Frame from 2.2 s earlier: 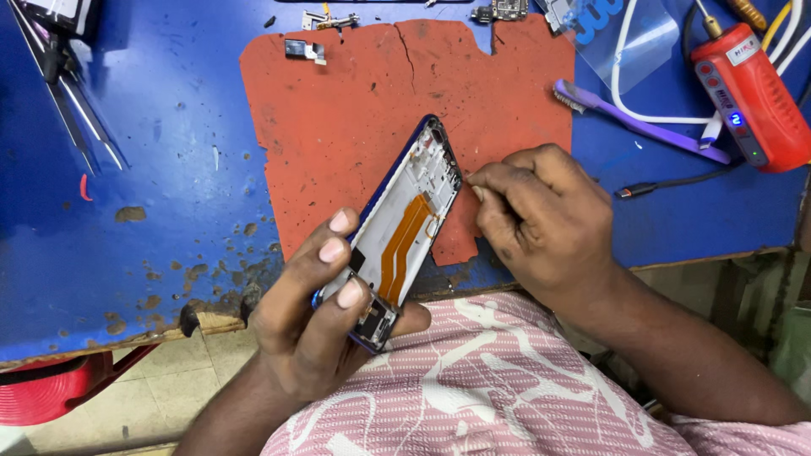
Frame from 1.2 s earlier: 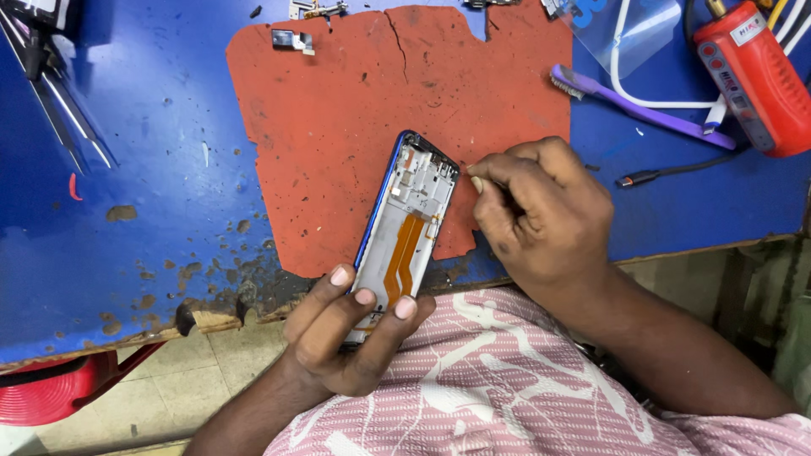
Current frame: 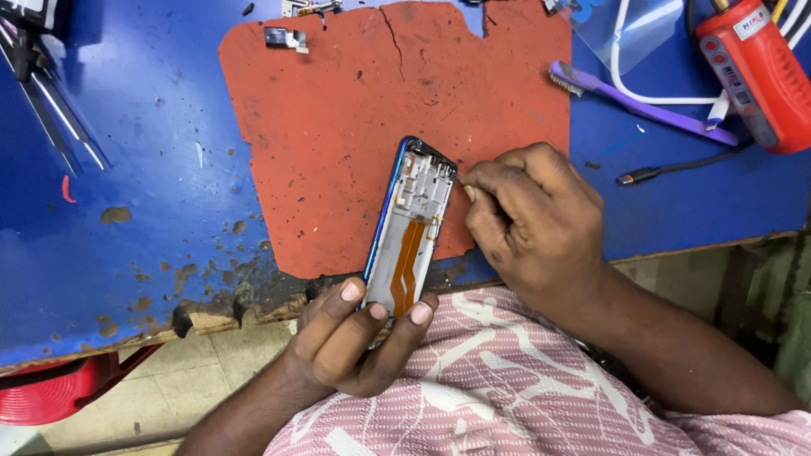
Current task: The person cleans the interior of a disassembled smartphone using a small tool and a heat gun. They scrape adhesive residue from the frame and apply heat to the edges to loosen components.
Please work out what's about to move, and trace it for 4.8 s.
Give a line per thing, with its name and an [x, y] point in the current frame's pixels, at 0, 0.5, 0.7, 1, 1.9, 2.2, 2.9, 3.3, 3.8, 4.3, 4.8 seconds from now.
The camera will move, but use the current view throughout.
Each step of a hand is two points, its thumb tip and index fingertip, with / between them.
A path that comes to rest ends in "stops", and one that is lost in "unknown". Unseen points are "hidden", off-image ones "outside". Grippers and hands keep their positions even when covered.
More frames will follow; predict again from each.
blue smartphone frame with orange flex cable: [404, 241] [405, 240] [407, 238] [406, 240] [402, 234] [404, 234] [404, 235] [406, 233] [281, 205] [376, 142] [349, 170]
small thin metal scraping blade: [460, 181] [461, 174] [464, 169] [460, 184] [456, 183] [462, 174] [449, 209] [447, 215] [520, 177] [506, 197] [426, 209]
left hand: [420, 300]/[427, 310] [420, 299]/[429, 308] [425, 298]/[430, 308] [427, 297]/[429, 309] [416, 301]/[425, 306] [422, 298]/[426, 304] [421, 298]/[427, 305] [422, 297]/[426, 303] [271, 279]/[167, 152] [378, 30]/outside [286, 129]/[278, 79]
right hand: [473, 185]/[475, 173] [477, 179]/[479, 170] [477, 177]/[479, 168] [474, 186]/[476, 174] [471, 192]/[472, 182] [480, 182]/[478, 173] [463, 209]/[464, 201] [464, 221]/[464, 214] [537, 185]/[538, 170] [526, 196]/[523, 184] [444, 224]/[436, 207]

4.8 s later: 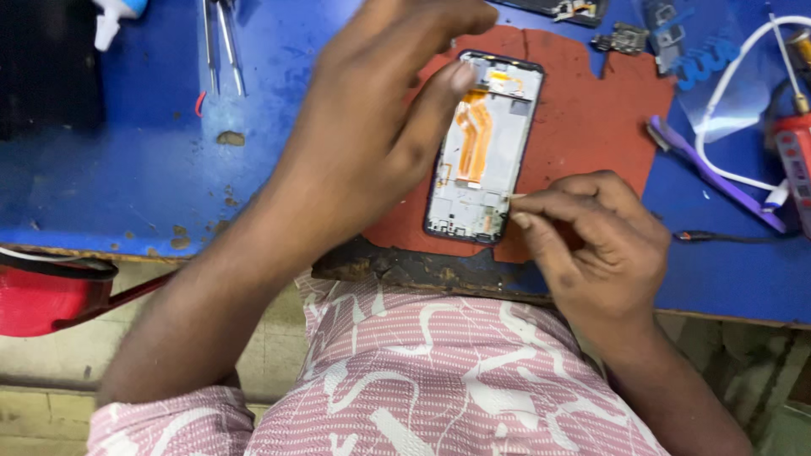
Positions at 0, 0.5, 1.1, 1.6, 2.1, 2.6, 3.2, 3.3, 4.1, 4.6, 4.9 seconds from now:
blue smartphone frame with orange flex cable: [483, 148] [483, 148] [483, 148] [483, 148] [483, 148] [483, 148] [483, 140] [491, 143] [507, 192] [521, 188] [521, 188]
small thin metal scraping blade: [514, 196] [461, 192] [460, 199] [458, 211] [455, 223] [456, 230] [513, 213] [524, 210] [615, 183] [458, 155] [450, 165]
left hand: [456, 81]/[468, 34] [448, 248]/[438, 137] [444, 239]/[437, 138] [440, 234]/[435, 136] [435, 235]/[433, 132] [432, 238]/[432, 131] [508, 242]/[465, 136] [518, 244]/[483, 132] [457, 245]/[506, 157] [453, 243]/[431, 179] [451, 239]/[430, 192]
right hand: [526, 214]/[527, 196] [478, 203]/[477, 185] [478, 210]/[476, 195] [473, 220]/[474, 205] [470, 230]/[466, 214] [474, 235]/[464, 213] [578, 180]/[579, 171] [579, 204]/[580, 199] [622, 187]/[639, 181] [474, 167]/[473, 152] [470, 178]/[466, 157]

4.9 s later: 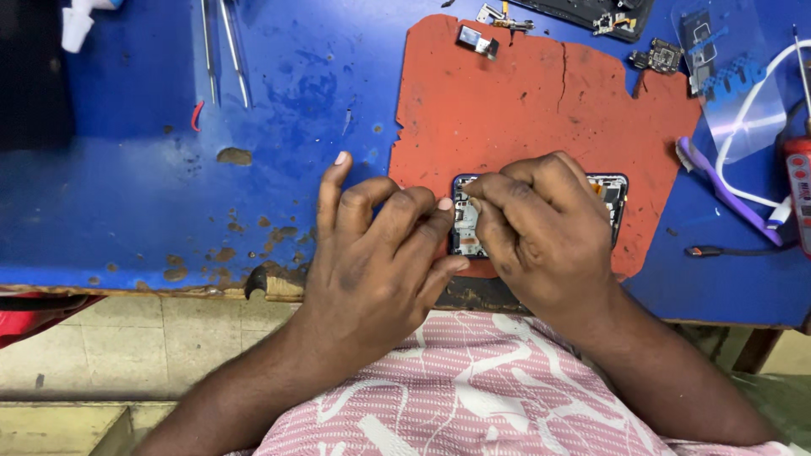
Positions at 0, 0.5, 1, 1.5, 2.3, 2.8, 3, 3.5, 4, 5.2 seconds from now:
small thin metal scraping blade: [463, 190] [461, 201] [460, 212] [460, 190] [459, 217] [454, 225] [456, 215] [455, 218] [455, 239] [459, 237]
left hand: [462, 266]/[442, 218] [462, 265]/[429, 237] [461, 266]/[434, 211] [465, 263]/[433, 207] [464, 265]/[431, 206] [461, 266]/[429, 205] [463, 266]/[430, 207] stops
right hand: [482, 203]/[481, 184] [484, 207]/[479, 194] [481, 217]/[477, 205] [483, 201]/[480, 185] [476, 224]/[476, 208] [472, 234]/[469, 217] [475, 223]/[474, 209] [473, 227]/[473, 214] [471, 244]/[470, 229] [477, 245]/[471, 234]

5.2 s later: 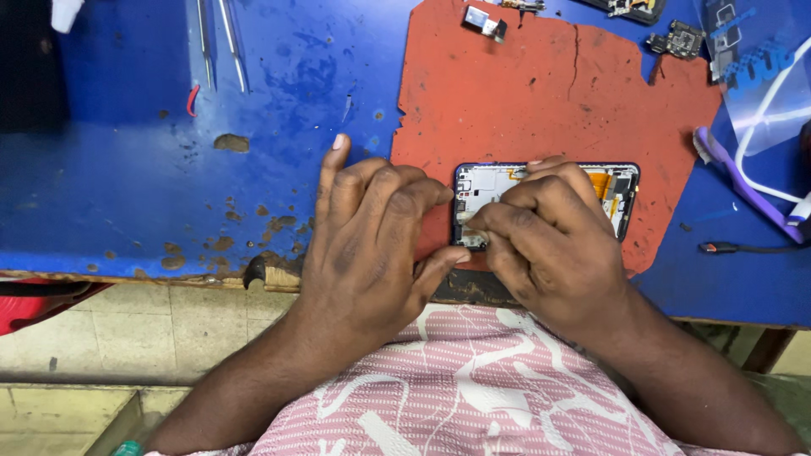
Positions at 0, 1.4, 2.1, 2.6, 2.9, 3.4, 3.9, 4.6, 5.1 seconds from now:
blue smartphone frame with orange flex cable: [545, 205] [545, 205] [545, 205] [552, 224] [662, 276] [532, 223] [532, 216] [542, 210] [526, 213]
small thin metal scraping blade: [465, 225] [460, 214] [571, 196] [715, 220] [717, 218] [719, 214] [616, 212] [686, 192] [631, 194]
left hand: [471, 257]/[441, 192] [462, 250]/[433, 174] [465, 261]/[436, 173] [491, 290]/[477, 207] [544, 357]/[505, 307] [456, 279]/[456, 184] [458, 271]/[515, 148] [453, 280]/[473, 155] [443, 275]/[461, 170]
right hand: [484, 234]/[477, 222] [477, 218]/[476, 207] [587, 192]/[594, 187] [726, 237]/[731, 232] [771, 234]/[770, 232] [731, 232]/[732, 233] [633, 209]/[648, 209] [685, 199]/[709, 189] [639, 200]/[656, 188]

